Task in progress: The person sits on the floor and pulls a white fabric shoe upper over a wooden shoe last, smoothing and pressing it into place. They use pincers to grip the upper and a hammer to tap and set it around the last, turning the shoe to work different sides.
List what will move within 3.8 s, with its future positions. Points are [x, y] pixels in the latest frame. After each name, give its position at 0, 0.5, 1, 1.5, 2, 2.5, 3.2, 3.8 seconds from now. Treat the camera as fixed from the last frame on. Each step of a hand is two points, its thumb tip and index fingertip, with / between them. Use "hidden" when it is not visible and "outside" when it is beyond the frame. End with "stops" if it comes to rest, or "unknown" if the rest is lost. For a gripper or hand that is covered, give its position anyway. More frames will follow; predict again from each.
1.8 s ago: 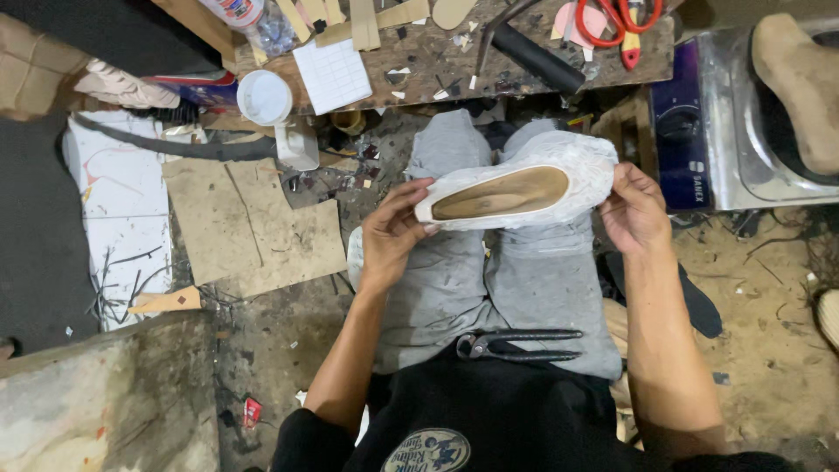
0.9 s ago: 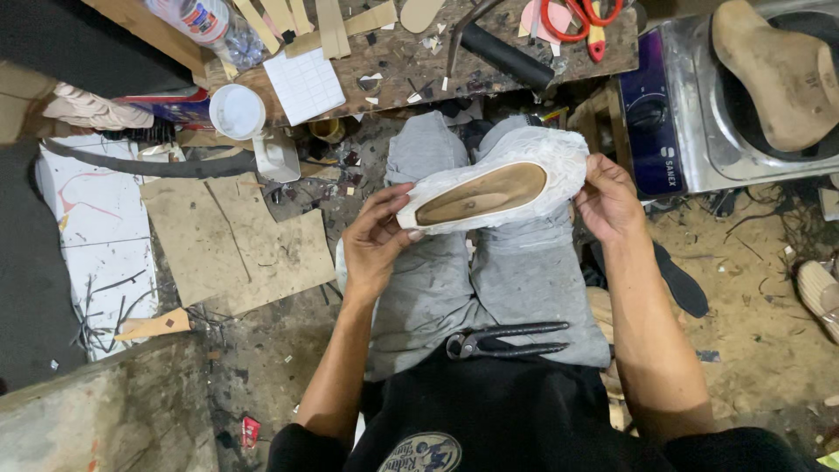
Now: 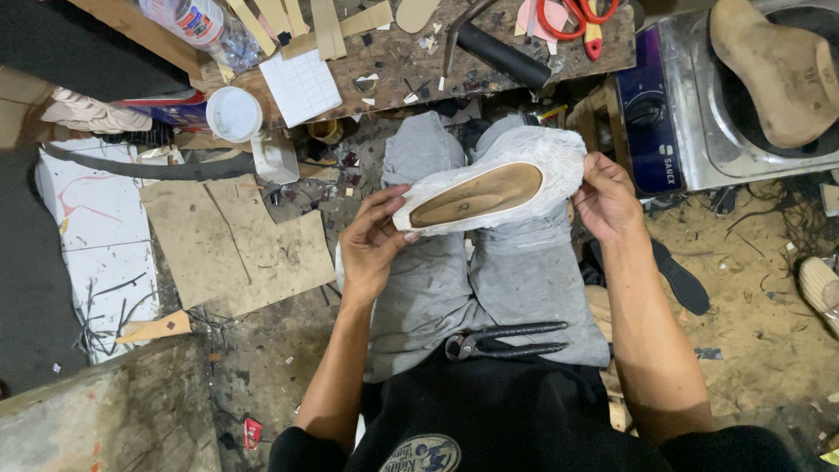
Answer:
left hand: [414, 234]/[402, 199] [418, 238]/[406, 203] [417, 239]/[406, 204] [428, 241]/[418, 205] [431, 245]/[422, 204] [416, 235]/[411, 206] [438, 248]/[427, 204] [433, 240]/[426, 204]

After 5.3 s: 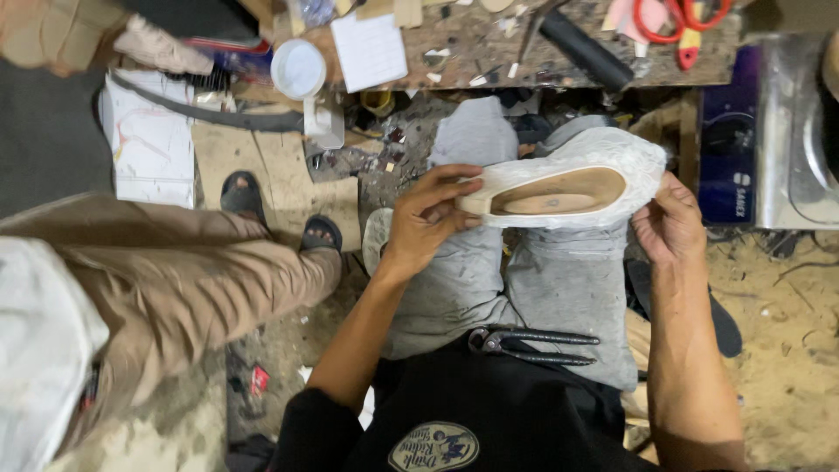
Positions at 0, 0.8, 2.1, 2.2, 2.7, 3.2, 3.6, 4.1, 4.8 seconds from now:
wooden shoe last with white lace upper: [564, 185] [559, 180] [566, 169] [562, 184] [618, 165] [671, 185] [662, 166] [627, 137] [622, 155]
black metal pincers: [527, 345] [527, 345] [522, 348] [524, 349] [688, 267] [741, 259] [708, 221] [636, 193] [622, 197]
left hand: [474, 221]/[479, 184] [453, 200]/[455, 169] [578, 121]/[588, 46] [574, 135]/[582, 70] [623, 151]/[645, 82] [645, 196]/[713, 150] [644, 183]/[702, 128] [610, 153]/[657, 82] [601, 174]/[657, 100]
right hand: [660, 181]/[646, 172] [665, 177]/[657, 183] [503, 357]/[505, 332] [503, 357]/[506, 336] [654, 277]/[650, 269] [698, 293]/[693, 262] [672, 252]/[717, 245] [612, 208]/[645, 195] [603, 228]/[639, 219]

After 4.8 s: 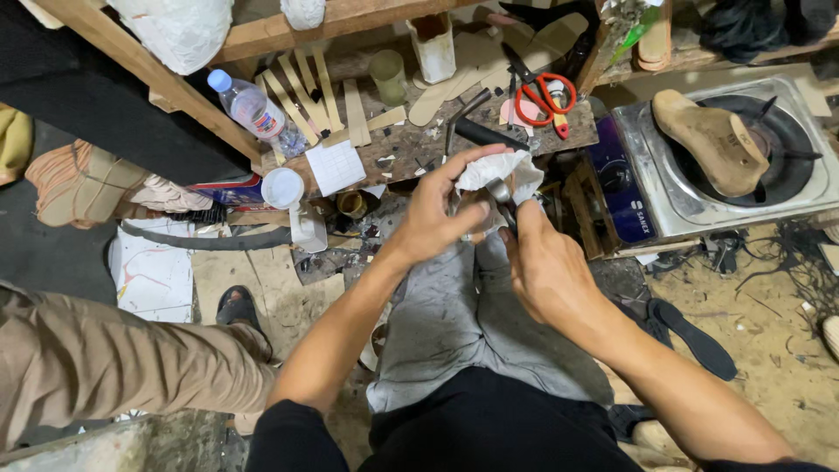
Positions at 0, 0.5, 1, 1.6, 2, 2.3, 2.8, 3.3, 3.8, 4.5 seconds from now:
wooden shoe last with white lace upper: [496, 184] [477, 189] [485, 285] [478, 287] [478, 288] [480, 289] [481, 291] [478, 293] [475, 281] [481, 275]
black metal pincers: [509, 212] [511, 228] [545, 262] [500, 232] [495, 238] [520, 247] [515, 241] [494, 238] [504, 384] [504, 384]
left hand: [487, 198]/[503, 147] [470, 154]/[470, 107] [476, 225]/[466, 187] [466, 234]/[455, 187] [476, 245]/[478, 210] [477, 248]/[480, 214] [473, 249]/[479, 215] [478, 248]/[480, 212] [448, 215]/[441, 186] [396, 132]/[399, 116]
right hand: [505, 237]/[525, 224] [519, 254]/[531, 245] [535, 265]/[537, 261] [495, 237]/[508, 244] [496, 249]/[509, 239] [502, 241]/[504, 243] [496, 243]/[505, 234] [491, 244]/[504, 237] [520, 286]/[518, 295] [547, 226]/[539, 240]

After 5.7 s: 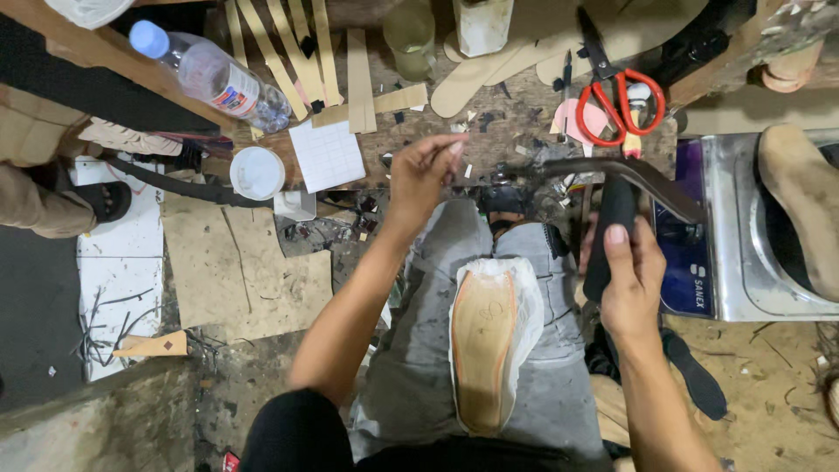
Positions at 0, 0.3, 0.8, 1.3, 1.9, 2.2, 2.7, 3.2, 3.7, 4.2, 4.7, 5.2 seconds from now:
wooden shoe last with white lace upper: [492, 341] [492, 341] [489, 345] [489, 352] [484, 351] [493, 348] [491, 345] [491, 341] [506, 362] [450, 354] [535, 317] [470, 291]
cobbler's hammer with black handle: [615, 216] [620, 345] [598, 369] [588, 356] [541, 336] [564, 358] [554, 340] [565, 360] [510, 166] [527, 236] stops
left hand: [457, 151]/[462, 136] [437, 223]/[445, 210] [482, 267]/[484, 257] [486, 284]/[484, 265] [483, 282]/[480, 248] [500, 304]/[498, 261] [497, 298]/[502, 266] [499, 298]/[501, 267] [501, 348]/[502, 315] [397, 329]/[422, 293] [481, 419]/[474, 335] [455, 345]/[441, 276]
right hand: [611, 230]/[594, 224] [620, 353]/[594, 337] [582, 369]/[580, 373] [565, 366]/[579, 334] [529, 341]/[544, 308] [546, 352]/[560, 326] [545, 345]/[559, 322] [541, 346]/[563, 300] [529, 178]/[536, 144] [533, 345]/[507, 301] [546, 427]/[571, 369] outside/[519, 442]

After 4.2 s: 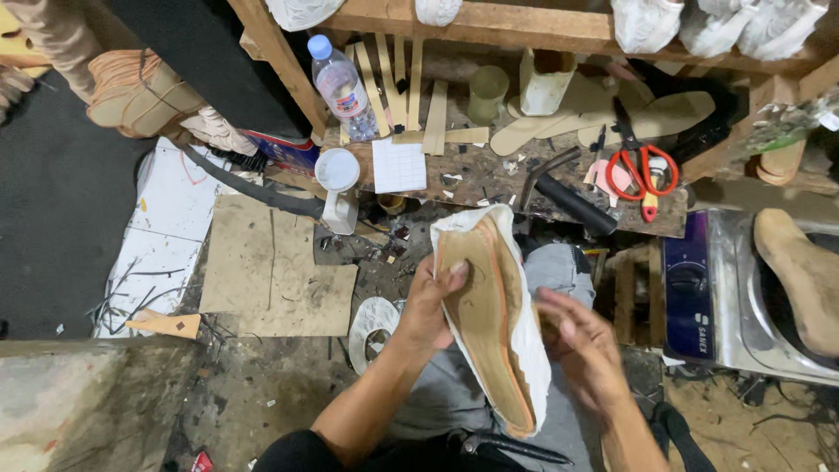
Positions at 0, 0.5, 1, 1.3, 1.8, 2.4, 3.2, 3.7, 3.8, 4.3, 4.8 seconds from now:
wooden shoe last with white lace upper: [492, 319] [575, 295] [519, 275] [498, 268] [497, 275] [507, 423] [506, 423] [504, 425] [504, 425] [504, 429] [511, 428]
left hand: [463, 273]/[482, 255] [535, 326]/[533, 271] [506, 297]/[499, 246] [475, 260]/[485, 234] [476, 273]/[483, 241] outside/[483, 365] [466, 376]/[465, 370] [470, 369]/[459, 378] [471, 370]/[464, 378] [482, 382]/[510, 372] [494, 389]/[526, 387]
right hand: [564, 323]/[541, 293] [574, 376]/[597, 338] [489, 408]/[565, 346] [505, 416]/[587, 347] [538, 387]/[562, 346] [559, 410]/[553, 387] [561, 403]/[568, 408] [561, 399]/[567, 406] [560, 400]/[565, 407] [558, 401]/[561, 395] [548, 378]/[534, 354]

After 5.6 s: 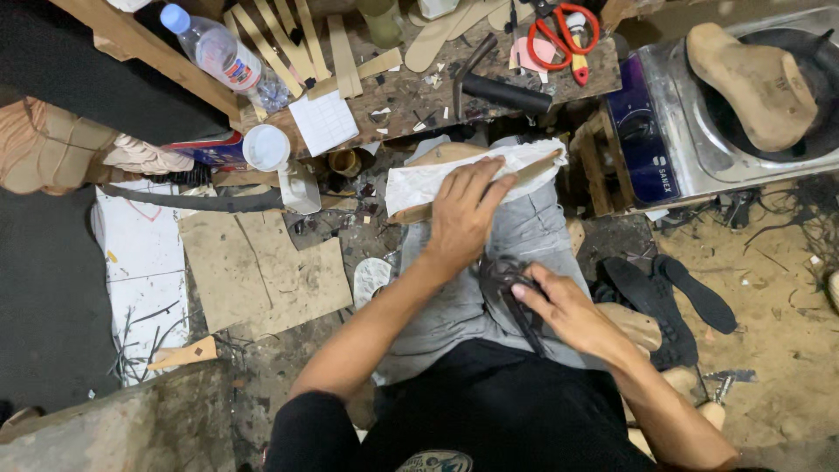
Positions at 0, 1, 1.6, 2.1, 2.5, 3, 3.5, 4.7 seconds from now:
wooden shoe last with white lace upper: [475, 177] [470, 180] [480, 172] [477, 168] [476, 167] [503, 132] [452, 188] [455, 185]
black metal pincers: [514, 299] [522, 207] [535, 180] [582, 159] [565, 166] [565, 251] [513, 268] [419, 263]
left hand: [497, 194]/[509, 168] [483, 198]/[495, 159] [518, 159]/[512, 137] [504, 176]/[525, 125] [500, 178]/[520, 127] [515, 146]/[500, 101] [407, 227]/[390, 200] [406, 237]/[403, 202]
right hand: [515, 291]/[519, 288] [516, 222]/[535, 220] [525, 209]/[540, 200] [560, 180]/[553, 182] [541, 178]/[537, 183] [575, 224]/[548, 232] [511, 244]/[514, 247] [441, 262]/[454, 251]

